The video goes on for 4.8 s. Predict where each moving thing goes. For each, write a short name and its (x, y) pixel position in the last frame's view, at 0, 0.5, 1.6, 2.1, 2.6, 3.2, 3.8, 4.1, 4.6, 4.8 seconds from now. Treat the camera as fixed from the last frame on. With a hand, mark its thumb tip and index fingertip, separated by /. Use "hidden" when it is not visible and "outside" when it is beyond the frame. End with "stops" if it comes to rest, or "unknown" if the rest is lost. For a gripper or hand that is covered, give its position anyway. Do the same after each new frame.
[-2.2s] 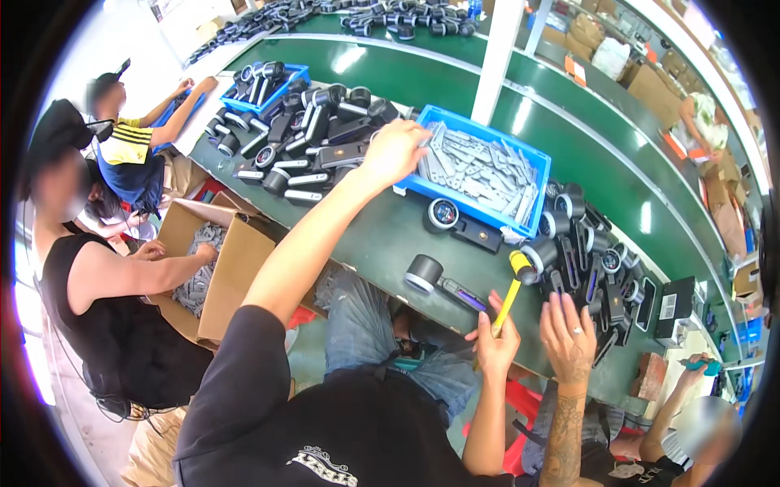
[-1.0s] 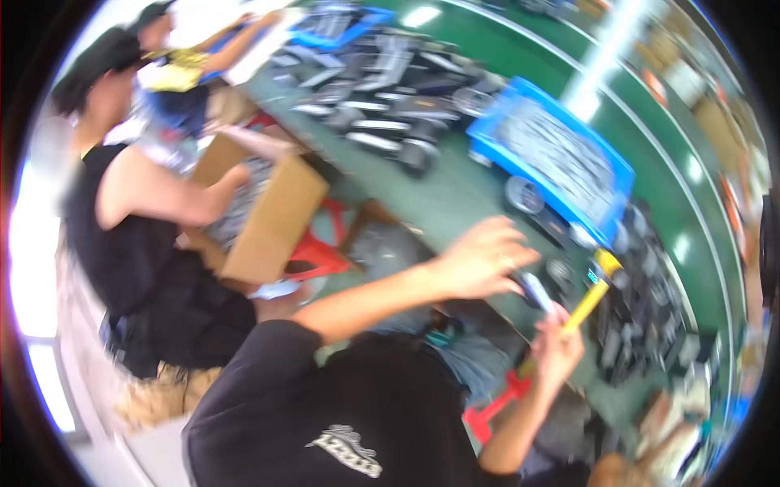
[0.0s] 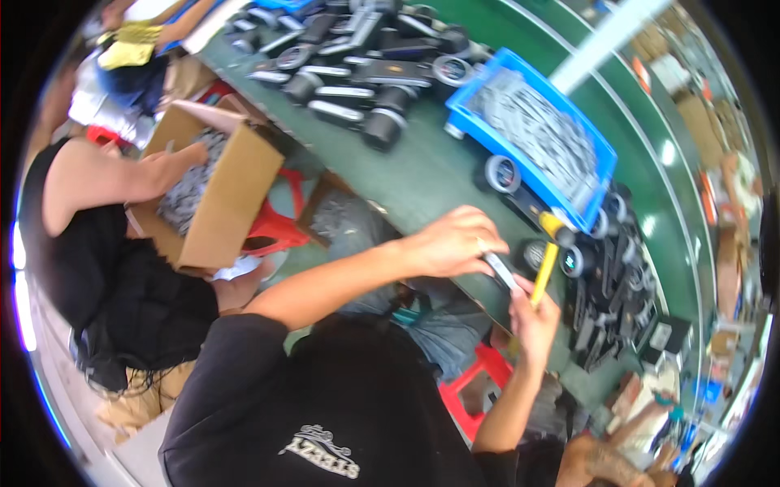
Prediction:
yellow mallet: (544, 274) (538, 282) (542, 321) (531, 349) (526, 291) (497, 284) (501, 283) (479, 274) (480, 276) (467, 271)
black handheld fan: (490, 261) (499, 271) (494, 272) (498, 275) (492, 276) (480, 240) (484, 225) stops
gray plastic cover strip: (501, 270) (509, 278) (509, 283) (511, 285) (504, 287) (479, 254) (468, 219) (461, 222) (463, 223) (466, 226)
left hand: (487, 274)/(504, 252) (491, 277)/(498, 264) (492, 280)/(508, 278) (492, 281)/(508, 277) (488, 284)/(505, 281) (472, 268)/(467, 247) (451, 231)/(471, 177) (453, 235)/(468, 169) (457, 238)/(463, 160) (453, 237)/(461, 158)
right hand: (517, 290)/(516, 279) (518, 291)/(517, 281) (529, 338)/(537, 313) (513, 368)/(518, 345) (496, 300)/(514, 292) (455, 289)/(477, 285) (495, 311)/(509, 282) (474, 305)/(486, 277) (460, 305)/(473, 273) (458, 307)/(473, 272)

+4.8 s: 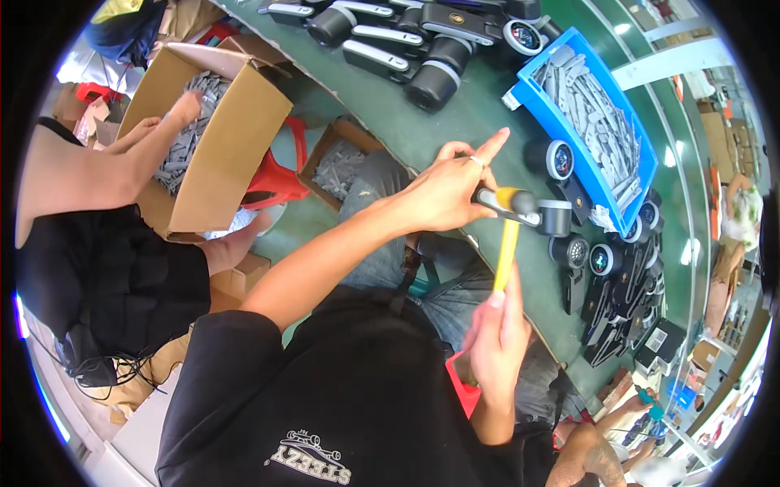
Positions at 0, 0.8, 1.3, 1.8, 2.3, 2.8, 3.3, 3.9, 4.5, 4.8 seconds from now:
yellow mallet: (505, 258) (574, 285) (588, 304) (584, 303) (577, 314) (571, 348) (584, 325) (594, 315) (584, 327) (586, 328)
black handheld fan: (524, 211) (526, 213) outside hidden hidden hidden hidden hidden hidden hidden
black handheld fan: (570, 269) (570, 269) (570, 269) (570, 269) (570, 269) (570, 269) (536, 249) (537, 258) (533, 259) (539, 264)
gray plastic cover strip: (502, 205) (508, 207) outside hidden hidden hidden hidden hidden hidden hidden
gray plastic cover strip: hidden hidden hidden hidden (582, 278) (541, 325) (551, 292) (563, 280) (558, 292) (562, 293)
left hand: (485, 213)/(505, 127) (484, 217)/(507, 197) outside (578, 114)/(557, 94) (557, 248)/(579, 263) (533, 320)/(572, 316) (540, 232)/(556, 219) (527, 268)/(562, 242) (532, 284)/(542, 278) (534, 283)/(550, 278)
right hand: (493, 299)/(509, 259) (547, 291)/(565, 274) (571, 297)/(576, 283) (565, 299)/(570, 284) (560, 310)/(564, 291) (549, 343)/(546, 335) (562, 316)/(557, 308) (571, 303)/(570, 291) (563, 315)/(562, 303) (566, 316)/(565, 304)

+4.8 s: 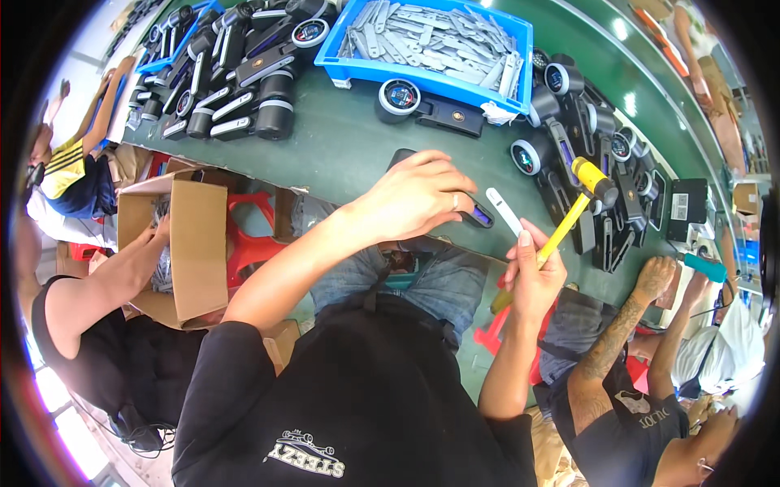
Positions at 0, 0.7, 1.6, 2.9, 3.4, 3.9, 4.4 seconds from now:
yellow mallet: (558, 234) hidden (511, 206) (513, 261) (508, 274) (526, 254) (500, 240)
black handheld fan: (451, 198) (450, 198) (448, 198) (438, 201) (441, 200) (445, 197) (451, 175)
gray plastic cover strip: (506, 212) hidden (465, 204) (457, 203) (459, 203) (444, 233) (433, 182)
left hand: (458, 218)/(468, 204) (455, 217)/(469, 200) (444, 210)/(445, 192) (432, 208)/(452, 198) (433, 210)/(451, 199) (439, 219)/(457, 213) (409, 206)/(421, 184)

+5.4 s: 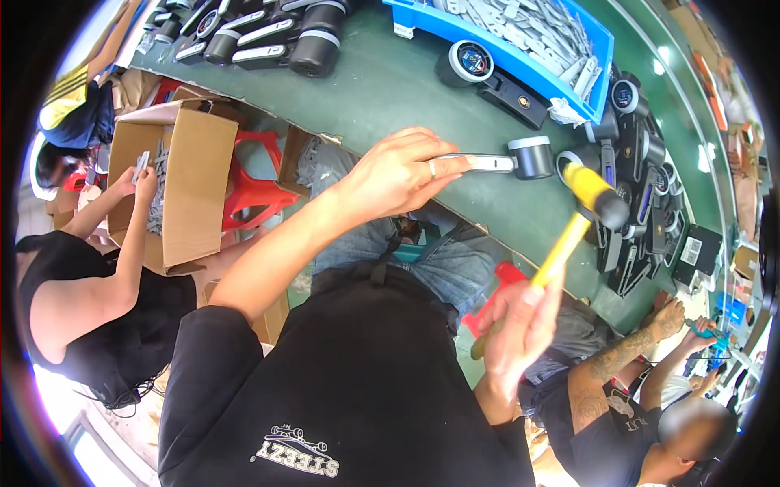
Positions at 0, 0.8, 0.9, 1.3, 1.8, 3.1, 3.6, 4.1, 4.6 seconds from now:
yellow mallet: (558, 253) (495, 219) (498, 221) (607, 228) (599, 221) (541, 191) (566, 250) (589, 280) (586, 279)
black handheld fan: (502, 162) (499, 160) (497, 161) (282, 25) outside hidden hidden hidden hidden
black handheld fan: hidden hidden hidden hidden hidden (495, 164) (502, 170) (495, 175) (466, 164)
gray plastic cover strip: (483, 162) (472, 158) (468, 161) (265, 45) (210, 7) hidden hidden hidden hidden
gray plastic cover strip: hidden hidden hidden hidden hidden hidden (526, 240) (554, 242) (552, 241)
left hand: (452, 178)/(469, 162) (458, 173)/(469, 133) (455, 172)/(469, 142) (256, 79)/(244, 59) (216, 18)/(209, 7) outside (517, 229)/(517, 205) (509, 215)/(527, 213) (495, 210)/(500, 201)
right hand: (522, 274)/(538, 239) (486, 249)/(507, 213) (489, 242)/(519, 207) (589, 237)/(603, 232) (578, 230)/(592, 220) (515, 204)/(529, 177) (529, 251)/(528, 235) (563, 269)/(555, 258) (559, 267)/(553, 253)

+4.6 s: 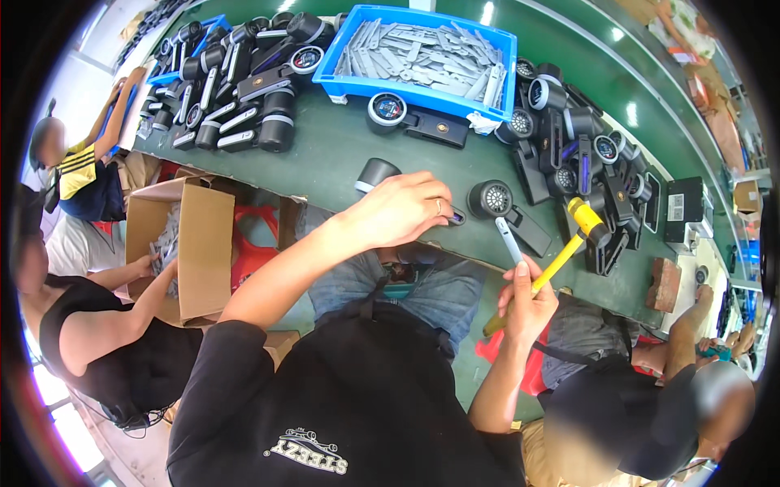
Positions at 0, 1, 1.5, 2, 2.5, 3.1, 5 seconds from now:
yellow mallet: (553, 268) (474, 205) (463, 199) (466, 197) (474, 244) (476, 260) (560, 247)
black handheld fan: (408, 195) (416, 200) (403, 204) (401, 199) (395, 191) (398, 192) (194, 34)
gray plastic cover strip: (509, 242) (433, 207) (419, 208) (419, 204) (414, 195) (418, 195) (201, 24)
left hand: (444, 227)/(445, 218) (414, 213)/(413, 192) (397, 213)/(394, 197) (404, 213)/(416, 205) (394, 203)/(407, 191) (397, 203)/(409, 190) (189, 42)/(196, 29)
right hand: (521, 264)/(516, 253) (454, 216)/(453, 206) (439, 208)/(434, 206) (433, 208)/(431, 206) (472, 271)/(475, 241) (458, 285)/(464, 256) (534, 257)/(551, 240)

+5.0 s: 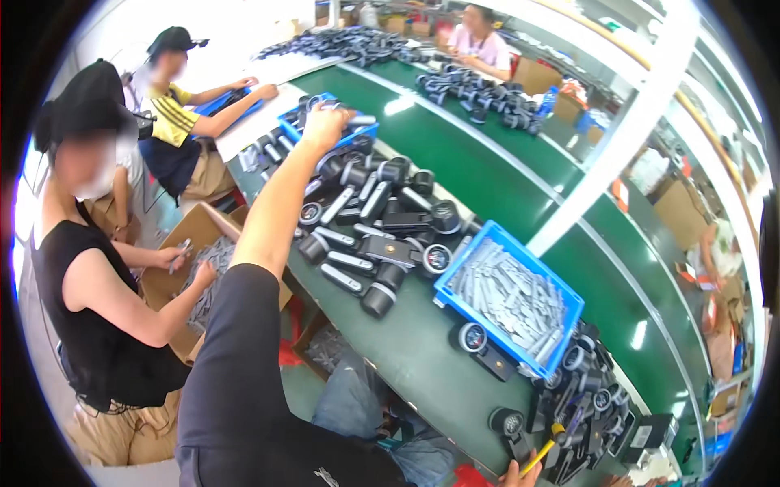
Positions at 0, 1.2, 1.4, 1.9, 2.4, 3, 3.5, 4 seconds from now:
yellow mallet: (536, 458) (545, 462) (522, 432) (496, 441) (495, 429) (494, 418) (509, 415) (513, 432)
black handheld fan: (514, 435) (511, 425) (477, 409) (476, 414) (475, 409) (459, 397) (466, 403) (477, 423)
left hand: (340, 127)/(351, 119) (302, 153)/(299, 139) (428, 381)/(450, 355) (469, 420)/(479, 417) (471, 421)/(478, 413) (480, 418)/(474, 413) (487, 423)/(483, 416) (485, 403)/(489, 395)
right hand: (514, 460)/(532, 451) (519, 459)/(525, 451) (501, 434)/(497, 431) (482, 435)/(488, 428) (486, 430)/(490, 424) (484, 436)/(493, 419) (492, 438)/(502, 422) (497, 439)/(504, 423)

